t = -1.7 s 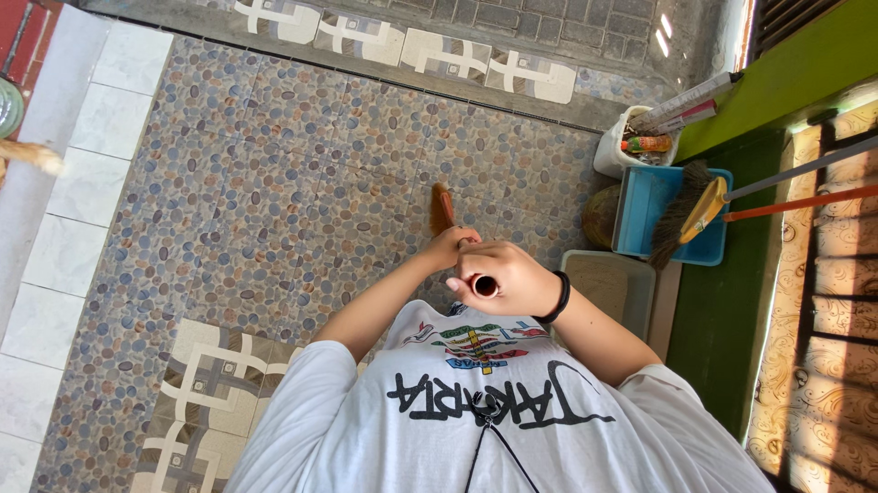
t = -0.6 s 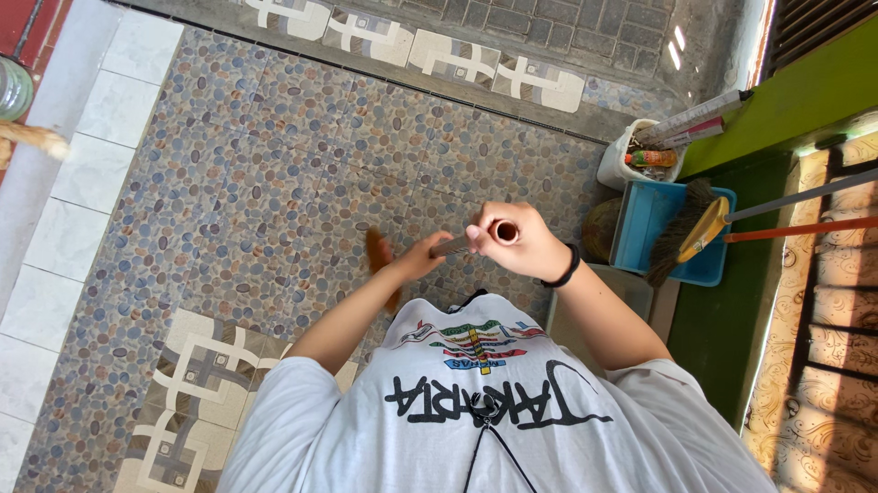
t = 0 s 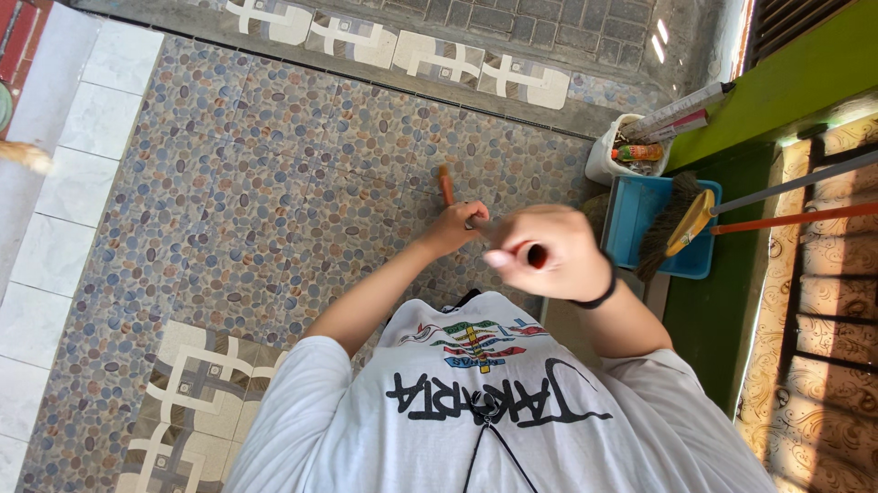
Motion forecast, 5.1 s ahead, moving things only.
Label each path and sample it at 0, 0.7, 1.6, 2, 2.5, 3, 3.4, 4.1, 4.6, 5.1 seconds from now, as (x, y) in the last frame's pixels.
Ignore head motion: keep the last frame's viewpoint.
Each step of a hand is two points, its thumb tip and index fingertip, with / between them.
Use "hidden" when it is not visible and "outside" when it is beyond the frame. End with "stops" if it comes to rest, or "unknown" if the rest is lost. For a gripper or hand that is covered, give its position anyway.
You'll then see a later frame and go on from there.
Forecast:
broom with orange head and metal handle: (479, 223) (430, 257) (495, 225) (429, 245) (462, 239) (472, 232) (389, 236) (393, 232) (362, 227) (295, 232)
left hand: (482, 232)/(482, 218) (434, 268)/(425, 267) (504, 228)/(490, 220) (433, 253)/(423, 252) (472, 239)/(465, 239) (486, 228)/(471, 224) (393, 241)/(385, 230) (422, 225)/(425, 221) (399, 218)/(393, 210) (314, 238)/(307, 229)
right hand: (489, 259)/(514, 261) (473, 230)/(489, 242) (566, 278)/(592, 285) (518, 183)/(526, 197) (475, 268)/(501, 266) (495, 308)/(529, 303) (474, 206)/(481, 213) (360, 295)/(389, 284) (395, 269)/(413, 260) (345, 195)/(342, 201)

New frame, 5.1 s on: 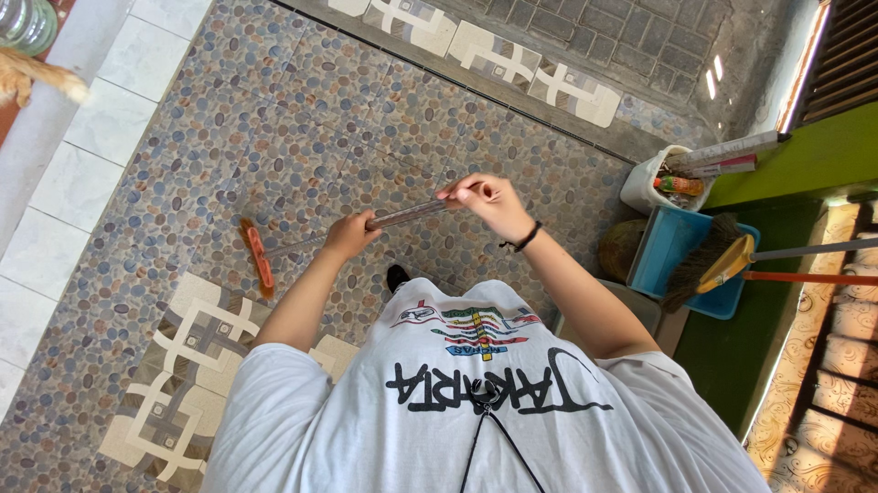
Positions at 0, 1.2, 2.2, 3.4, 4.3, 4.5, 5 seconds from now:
broom with orange head and metal handle: (379, 223) (447, 197) (432, 189) (403, 194) (469, 162) (443, 183) (445, 202)
left hand: (379, 232)/(373, 222) (454, 209)/(451, 195) (439, 196)/(442, 192) (401, 201)/(400, 191) (471, 173)/(466, 164) (443, 194)/(432, 192) (450, 212)/(448, 208)
right hand: (461, 191)/(457, 196) (558, 185)/(558, 204) (440, 201)/(459, 204) (458, 183)/(457, 187) (569, 141)/(573, 149) (553, 121)/(547, 136) (501, 158)/(506, 170)

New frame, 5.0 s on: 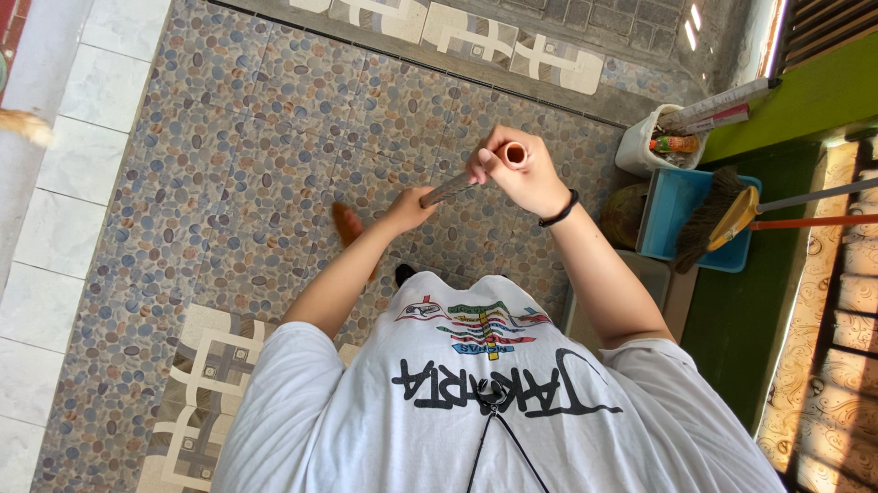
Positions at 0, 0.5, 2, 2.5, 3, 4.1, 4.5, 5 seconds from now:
broom with orange head and metal handle: (431, 199) (452, 176) (456, 193) (409, 210) (406, 213) (375, 210) (399, 209) (432, 189)
left hand: (439, 204)/(437, 201) (469, 175)/(466, 169) (476, 189)/(470, 171) (420, 216)/(416, 202) (415, 216)/(416, 208) (380, 218)/(376, 203) (407, 213)/(413, 206) (452, 189)/(450, 183)
right hand: (481, 152)/(488, 164) (440, 231)/(459, 221) (439, 271)/(465, 258) (510, 144)/(507, 160) (448, 201)/(457, 209) (449, 167)/(452, 176) (430, 212)/(443, 214) (429, 231)/(451, 226)

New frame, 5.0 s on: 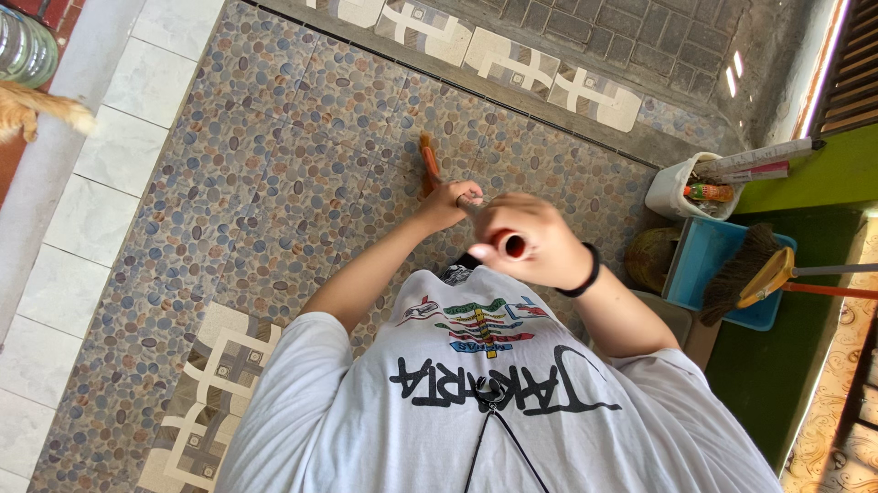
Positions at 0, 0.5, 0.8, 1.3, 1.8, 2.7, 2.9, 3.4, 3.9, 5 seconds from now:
broom with orange head and metal handle: (466, 204) (405, 203) (393, 210) (450, 184) (476, 172) (432, 178) (462, 170) (499, 157) (394, 182) (445, 177)
left hand: (482, 203)/(480, 197) (409, 213)/(406, 202) (394, 218)/(392, 212) (461, 189)/(466, 182) (483, 182)/(481, 170) (432, 187)/(434, 182) (465, 180)/(468, 176) (510, 167)/(501, 159) (390, 195)/(387, 185) (456, 182)/(443, 178)
right hand: (469, 252)/(492, 249) (494, 146)/(492, 157) (448, 174)/(449, 181) (449, 207)/(478, 201) (565, 163)/(567, 170) (487, 166)/(499, 176) (495, 179)/(514, 185) (587, 164)/(595, 181) (469, 174)/(462, 164) (513, 194)/(517, 217)

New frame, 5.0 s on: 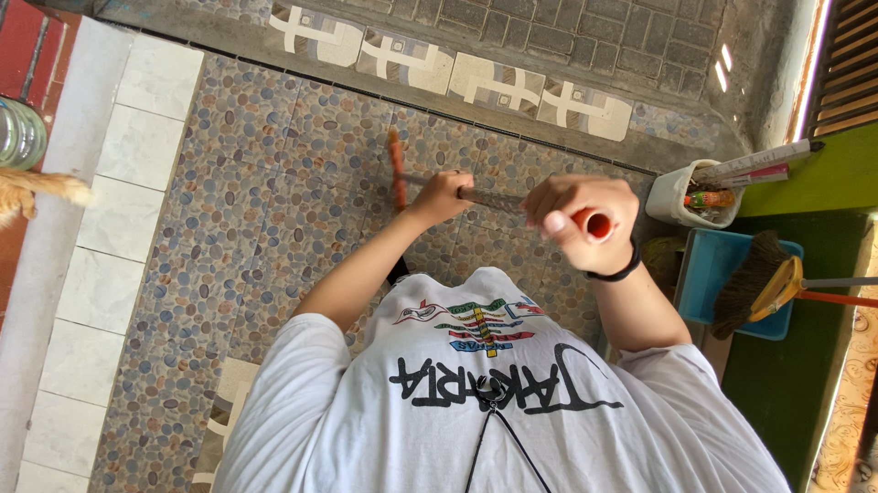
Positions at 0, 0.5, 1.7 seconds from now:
broom with orange head and metal handle: (468, 194) (365, 222) (402, 297)
left hand: (474, 195)/(461, 193) (370, 222)/(363, 220) (430, 256)/(419, 252)
right hand: (550, 211)/(555, 233) (427, 224)/(421, 220) (478, 414)/(482, 409)

